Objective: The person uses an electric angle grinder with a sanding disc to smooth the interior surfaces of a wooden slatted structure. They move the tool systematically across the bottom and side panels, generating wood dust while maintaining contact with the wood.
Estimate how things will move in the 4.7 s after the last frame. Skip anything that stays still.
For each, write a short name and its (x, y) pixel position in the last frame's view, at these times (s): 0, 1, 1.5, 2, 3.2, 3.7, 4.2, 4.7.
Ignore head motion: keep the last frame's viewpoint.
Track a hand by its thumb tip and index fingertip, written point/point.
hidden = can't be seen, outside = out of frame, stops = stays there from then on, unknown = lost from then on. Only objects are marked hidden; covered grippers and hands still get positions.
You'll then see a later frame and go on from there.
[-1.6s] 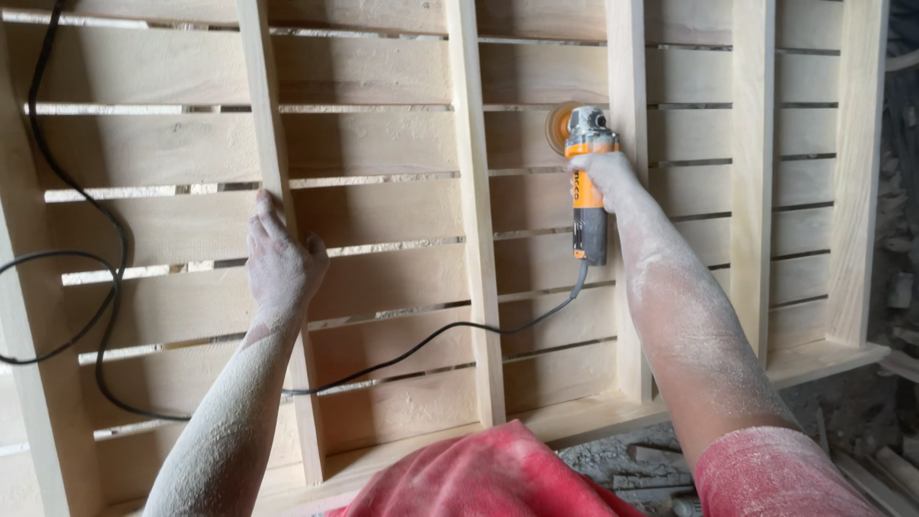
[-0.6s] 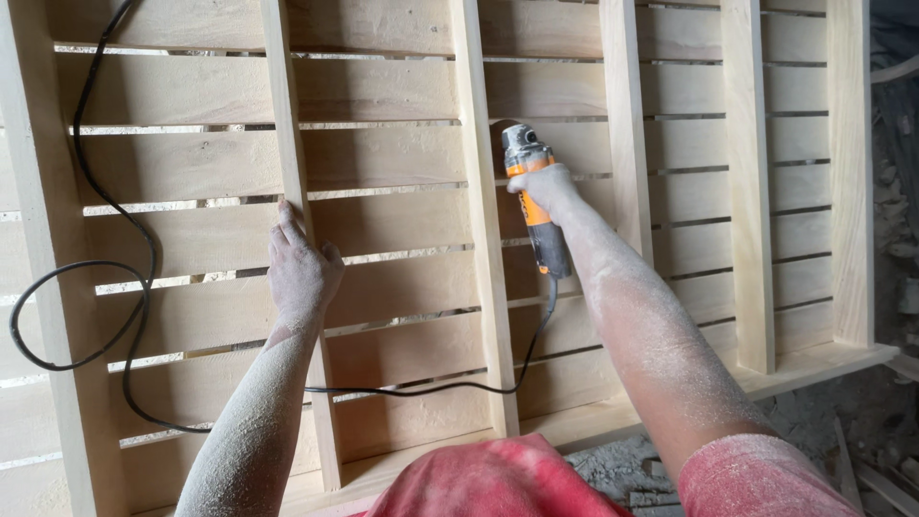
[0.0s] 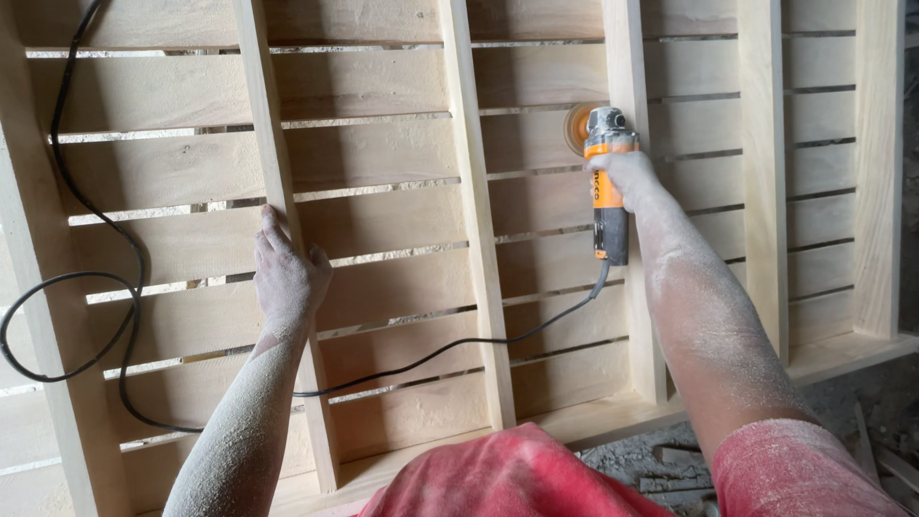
orange and gray angle grinder: (607, 181) (526, 223) (594, 201) (534, 157) (603, 132) (563, 79) (522, 101) (587, 89)
right hand: (587, 168)/(593, 163) (501, 210)/(509, 205) (576, 182)/(580, 172) (517, 141)/(528, 137) (583, 117)/(589, 112) (539, 66)/(545, 60) (496, 88)/(503, 80) (566, 75)/(571, 70)

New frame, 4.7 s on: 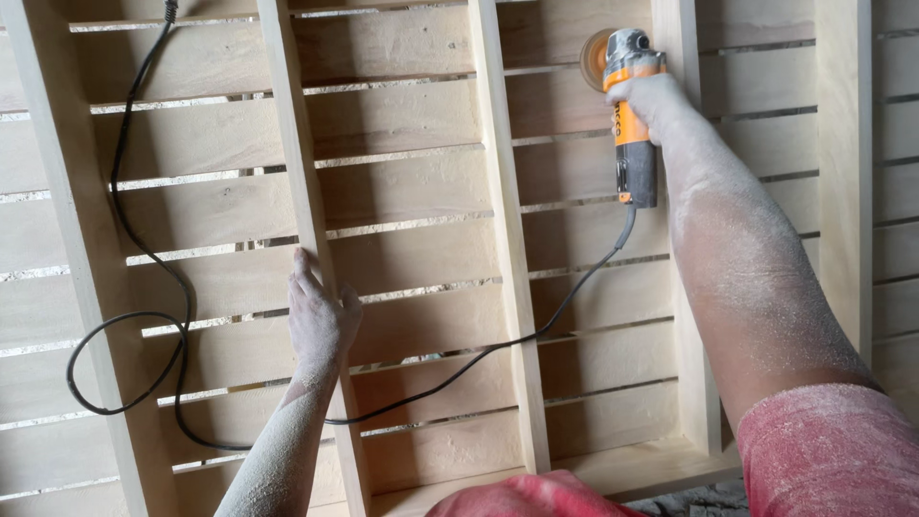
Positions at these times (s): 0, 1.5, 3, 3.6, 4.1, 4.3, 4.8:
orange and gray angle grinder: (630, 115) (550, 144) (651, 286) (584, 298) (608, 272) (566, 281) (576, 348)
right hand: (607, 101)/(613, 95) (523, 122)/(534, 115) (634, 268)/(640, 264) (560, 286)/(582, 274) (591, 257)/(600, 252) (546, 265)/(562, 260) (557, 336)/(573, 329)

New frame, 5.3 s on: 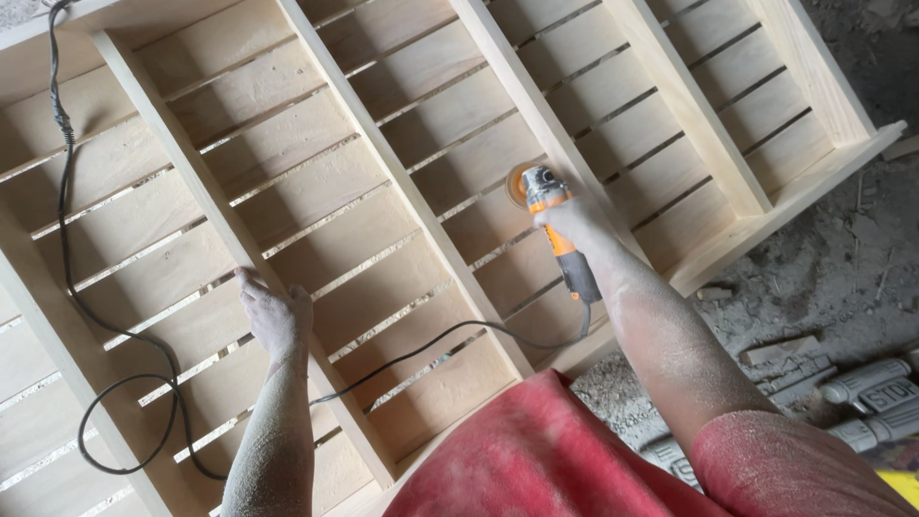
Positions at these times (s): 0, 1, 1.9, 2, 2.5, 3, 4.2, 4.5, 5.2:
orange and gray angle grinder: (557, 231) (533, 275) (498, 259) (492, 263) (525, 284) (567, 241) (544, 272) (529, 277) (532, 162)
black power cord: (211, 475) (248, 479) (279, 494) (279, 489) (290, 474) (291, 444) (279, 432) (279, 433) (255, 403)
left hand: (290, 290)/(231, 270) (415, 431)/(423, 417) (439, 464)/(444, 446) (446, 481)/(449, 466) (443, 468)/(448, 450) (452, 425)/(456, 409) (370, 365)/(371, 357) (366, 369)/(368, 361) (267, 267)/(229, 271)
right hand: (543, 228)/(557, 217) (512, 268)/(520, 260) (477, 253)/(487, 243) (474, 257)/(484, 249) (505, 274)/(516, 262) (547, 227)/(552, 218) (523, 261)/(531, 256) (509, 270)/(520, 259) (505, 153)/(512, 147)

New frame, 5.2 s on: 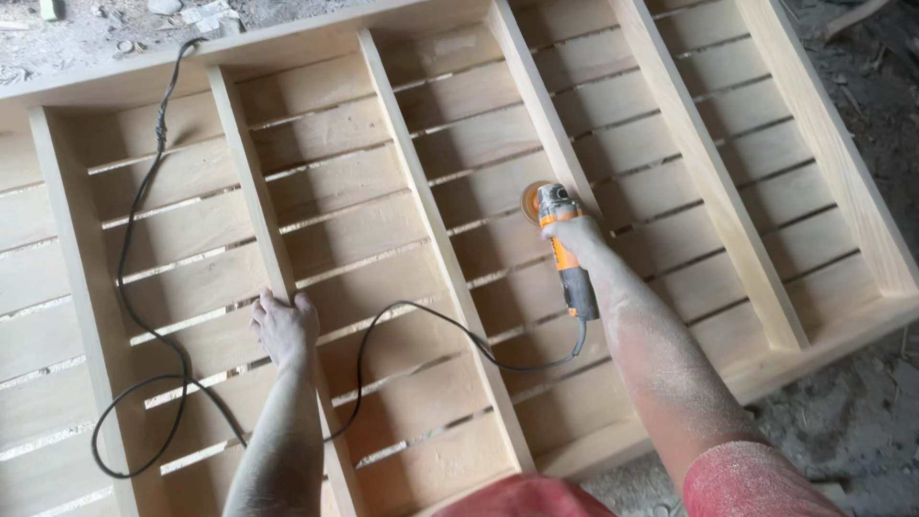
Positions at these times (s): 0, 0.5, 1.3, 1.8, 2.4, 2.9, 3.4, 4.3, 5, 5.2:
orange and gray angle grinder: (567, 248) (528, 128) (450, 106) (469, 111) (519, 97) (522, 120) (461, 128) (510, 122) (461, 128) (492, 137)
right hand: (543, 235)/(551, 231) (507, 115)/(513, 109) (424, 101)/(432, 92) (442, 109)/(449, 100) (495, 88)/(498, 82) (499, 113)/(505, 109) (435, 123)/(442, 118) (489, 115)/(495, 110) (438, 127)/(444, 118) (470, 134)/(475, 124)

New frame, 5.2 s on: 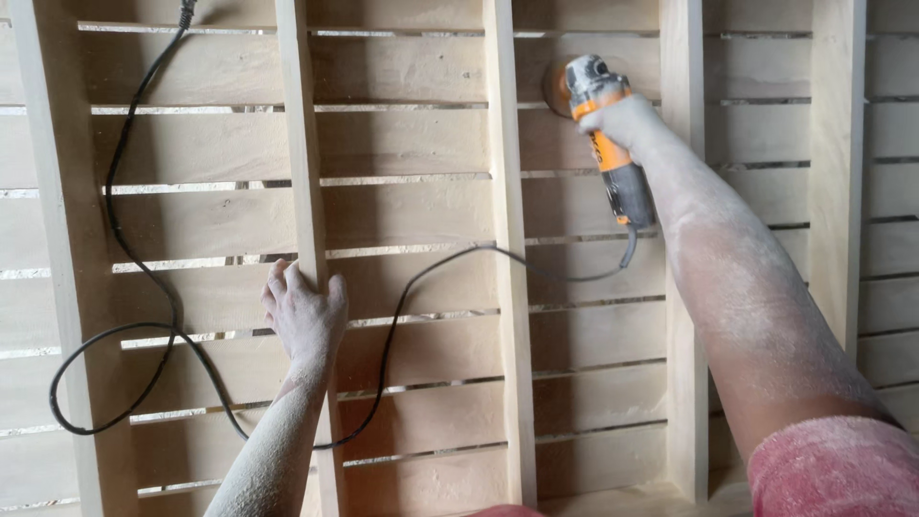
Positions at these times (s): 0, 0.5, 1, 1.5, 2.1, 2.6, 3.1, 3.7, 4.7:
orange and gray angle grinder: (607, 141) (656, 82) (593, 61) (563, 62) (591, 70) (598, 50) (640, 52) (660, 48) (700, 142)
right hand: (583, 128)/(592, 116) (632, 64)/(638, 59) (566, 45)/(578, 28) (531, 44)/(543, 33) (562, 58)/(571, 43) (561, 51)/(570, 41) (611, 46)/(624, 36) (629, 37)/(643, 32) (672, 142)/(687, 131)

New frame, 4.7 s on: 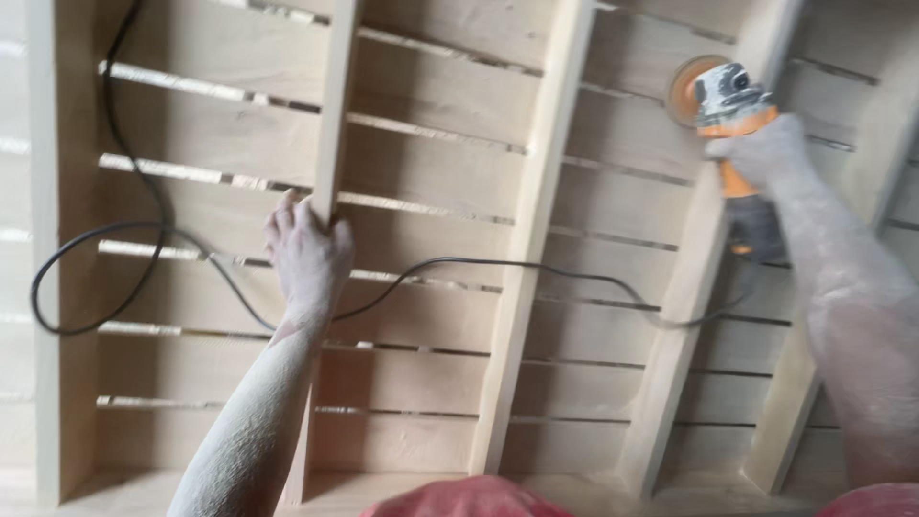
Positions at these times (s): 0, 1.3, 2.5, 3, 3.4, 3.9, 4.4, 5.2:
orange and gray angle grinder: (740, 158) (730, 44) (686, 98) (698, 86) (660, 108) (684, 176) (650, 340) outside
black power cord: (264, 323) (264, 323) (264, 323) (264, 323) (264, 323) (264, 323) (264, 323) outside
left hand: (340, 220)/(308, 200) (342, 212)/(305, 189) (344, 208)/(302, 186) (347, 212)/(304, 190) (345, 209)/(303, 187) (350, 211)/(301, 182) (410, 339)/(407, 287) outside
right hand: (713, 150)/(730, 143) (709, 20)/(719, 6) (668, 66)/(677, 56) (678, 57)/(685, 50) (640, 91)/(649, 83) (670, 153)/(676, 148) (643, 318)/(644, 306) (535, 505)/(539, 481)

